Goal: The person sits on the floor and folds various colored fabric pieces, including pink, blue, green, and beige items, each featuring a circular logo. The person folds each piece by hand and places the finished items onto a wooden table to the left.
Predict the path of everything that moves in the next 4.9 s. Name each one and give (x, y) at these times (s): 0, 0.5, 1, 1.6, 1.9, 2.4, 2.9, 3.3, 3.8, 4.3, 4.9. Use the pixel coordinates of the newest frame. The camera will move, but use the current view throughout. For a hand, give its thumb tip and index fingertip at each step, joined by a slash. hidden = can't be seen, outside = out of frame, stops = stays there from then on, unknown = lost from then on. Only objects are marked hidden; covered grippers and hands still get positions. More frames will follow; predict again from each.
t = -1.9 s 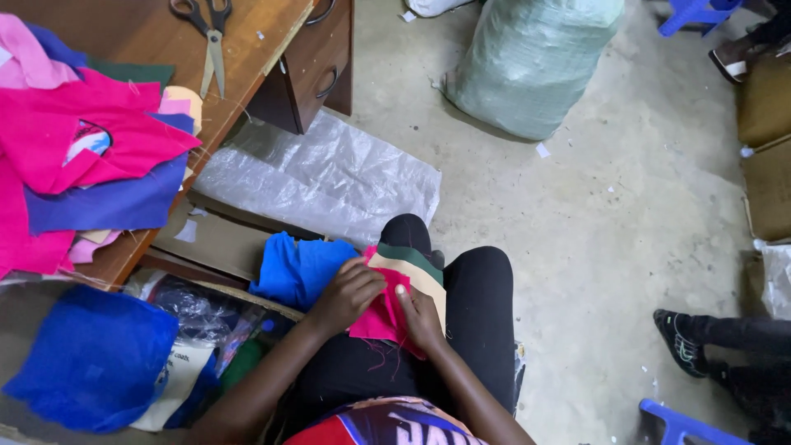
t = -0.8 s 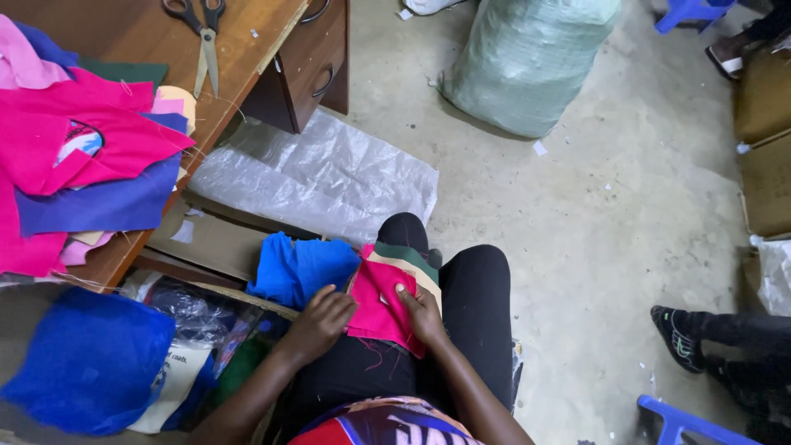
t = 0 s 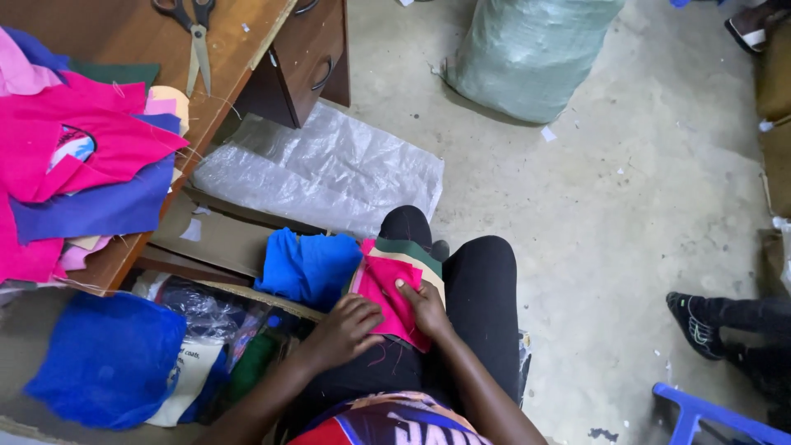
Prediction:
left hand: (385, 338)/(382, 318) (361, 326)/(360, 324) (388, 292)/(390, 292) (389, 332)/(396, 315) (383, 328)/(393, 315) (371, 328)/(379, 315) (353, 326)/(357, 321) (356, 327)/(352, 324) (374, 309)/(376, 300) (398, 290)/(400, 286) (392, 335)/(397, 315)
right hand: (401, 283)/(401, 296) (398, 286)/(398, 299) (401, 286)/(397, 307) (405, 284)/(400, 295) (405, 285)/(400, 295) (410, 284)/(403, 292) (431, 275)/(418, 272) (427, 276)/(419, 278) (419, 280)/(412, 283) (414, 283)/(406, 290) (414, 283)/(409, 290)

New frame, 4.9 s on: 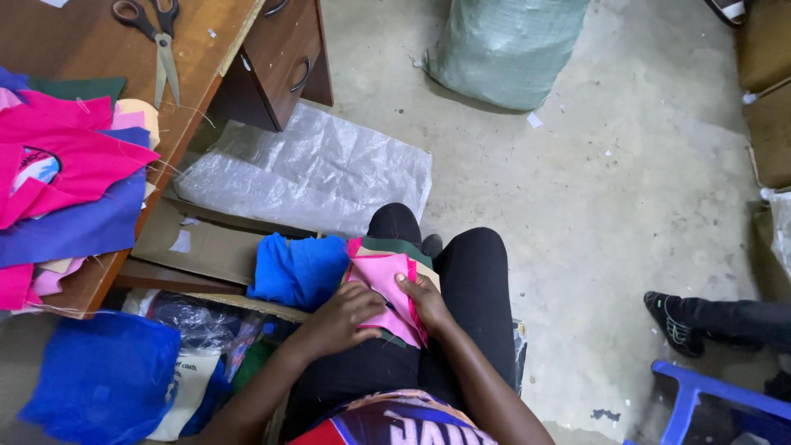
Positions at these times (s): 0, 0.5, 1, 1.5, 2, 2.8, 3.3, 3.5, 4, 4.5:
stack of pink, green and beige fabric squares: (392, 287) (387, 288) (386, 289) (385, 289) (386, 289) (391, 288) (383, 288) (383, 290) (388, 294) (404, 275)
left hand: (379, 332)/(384, 312) (351, 333)/(357, 314) (351, 320)/(346, 310) (351, 307)/(353, 302) (354, 299)/(351, 295) (375, 273)/(376, 269) (354, 306)/(362, 300) (351, 305)/(359, 291) (374, 274)/(378, 276) (356, 271)/(367, 274)
right hand: (400, 279)/(396, 286) (399, 279)/(393, 285) (393, 283)/(390, 292) (392, 284)/(389, 294) (389, 287)/(388, 301) (389, 290)/(387, 306) (391, 287)/(391, 298) (391, 291)/(393, 300) (385, 290)/(386, 305) (422, 268)/(419, 277)

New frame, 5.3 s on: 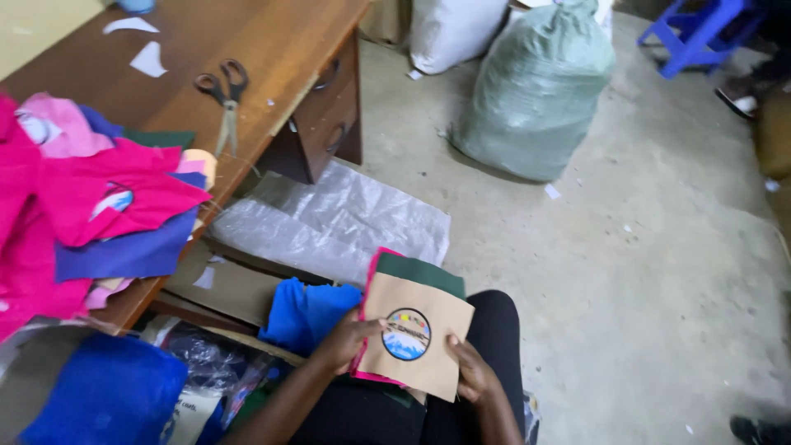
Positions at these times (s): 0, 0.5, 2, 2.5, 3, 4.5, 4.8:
stack of pink, green and beige fabric squares: (409, 328) (395, 318) (275, 58) stops
hot pink fabric square with logo: (121, 192) (121, 192) (121, 192) (134, 202) (397, 381) (388, 350) (393, 350)
hot pink fabric square with logo: hidden hidden outside outside hidden outside (14, 205)
left hand: (381, 326)/(387, 314) (370, 326)/(376, 307) (308, 218)/(310, 213) (123, 237)/(120, 229) (389, 344)/(398, 329) (99, 232)/(93, 224) (157, 227)/(153, 208)
right hand: (451, 336)/(434, 337) (425, 328)/(423, 318) unknown

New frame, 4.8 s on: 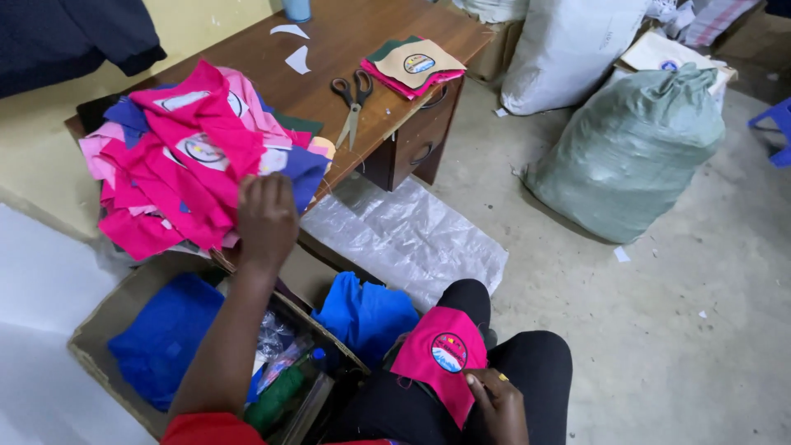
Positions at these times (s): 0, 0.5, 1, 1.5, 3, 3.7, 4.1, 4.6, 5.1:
hot pink fabric square with logo: (445, 358) (442, 359) (438, 400) (438, 400) (438, 400) (438, 400) hidden hidden hidden
dark blue fabric square with logo: (300, 173) (289, 167) (453, 315) (451, 357) (445, 356) (444, 361) (454, 368) hidden hidden
hot pink fabric square with logo: (185, 99) (185, 99) (185, 99) (185, 99) (185, 99) (197, 97) (445, 306) (467, 373) (455, 363)
hot pink fabric square with logo: (208, 151) (239, 181) stops
left hand: (283, 193)/(285, 177) (235, 180)/(235, 181) (431, 339)/(430, 322) (412, 361)/(410, 351) (420, 339)/(417, 322) (227, 132)/(217, 131) (394, 298)/(402, 296) (447, 361)/(454, 317) (442, 322)/(441, 316)
right hand: (469, 380)/(466, 379) (460, 377)/(456, 376) (495, 371)/(464, 356) (469, 384)/(470, 365) (462, 385)/(475, 377) (477, 384)/(492, 374) (502, 380)/(491, 352) (475, 380)/(481, 361) (467, 371)/(490, 359)

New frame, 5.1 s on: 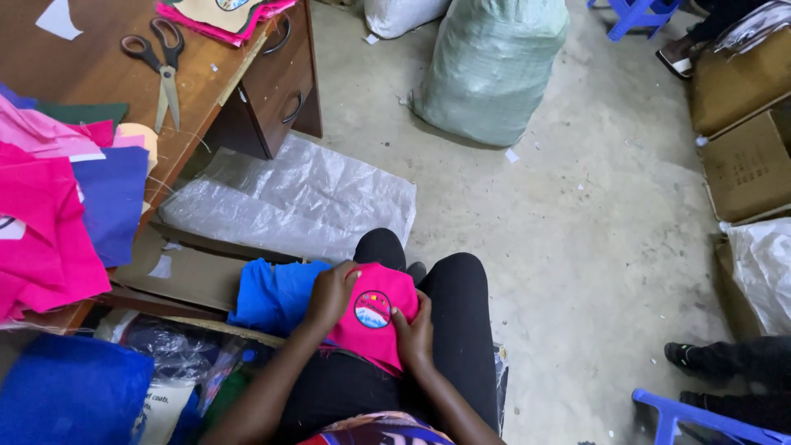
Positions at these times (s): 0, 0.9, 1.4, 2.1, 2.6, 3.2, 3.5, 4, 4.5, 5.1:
hot pink fabric square with logo: (25, 222) outside (372, 298) (369, 316) (355, 317) (354, 315) (374, 313) (369, 317) (367, 315) (358, 311)
left hand: (355, 277)/(353, 272) (46, 229)/outside (338, 281)/(347, 275) (339, 301)/(344, 296) (320, 295)/(329, 282) (388, 318)/(415, 282) (360, 290)/(364, 278) (331, 322)/(319, 334) (339, 334)/(326, 308) (371, 305)/(364, 280)
right hand: (394, 313)/(413, 293) (369, 315)/(373, 292) (431, 307)/(394, 293) (394, 313)/(395, 299) (376, 345)/(382, 336) (397, 318)/(385, 321) (402, 321)/(393, 314) (393, 328)/(394, 318) (382, 314)/(387, 291) (361, 324)/(371, 297)

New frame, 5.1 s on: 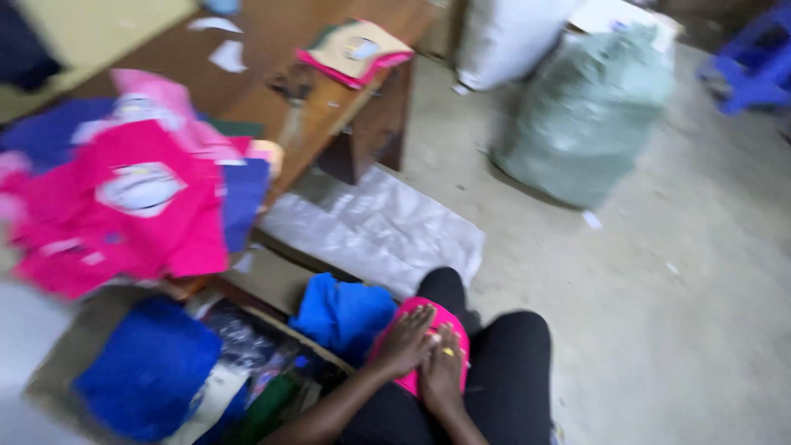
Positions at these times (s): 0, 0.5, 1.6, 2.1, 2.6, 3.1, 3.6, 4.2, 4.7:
hot pink fabric square with logo: (140, 192) (140, 192) (431, 309) (477, 343) (446, 345) (437, 352) (419, 345) (414, 346) (430, 349)
hot pink fabric square with logo: hidden hidden (174, 213) (174, 213) (174, 213) (174, 213) (174, 213) (168, 194) (357, 310)
left hand: (433, 338)/(430, 311) (235, 216)/(220, 199) (429, 337)/(433, 309) (444, 332)/(432, 301) (419, 326)/(419, 324) (404, 341)/(403, 334) (427, 342)/(428, 314) (219, 256)/(189, 210) (326, 268)/(322, 260)
right hand: (419, 354)/(433, 330) (453, 346)/(467, 331) (469, 345)/(436, 338) (471, 362)/(463, 338) (449, 345)/(456, 334) (449, 354)/(460, 326) (415, 358)/(445, 330) (442, 339)/(463, 316) (446, 355)/(450, 325)

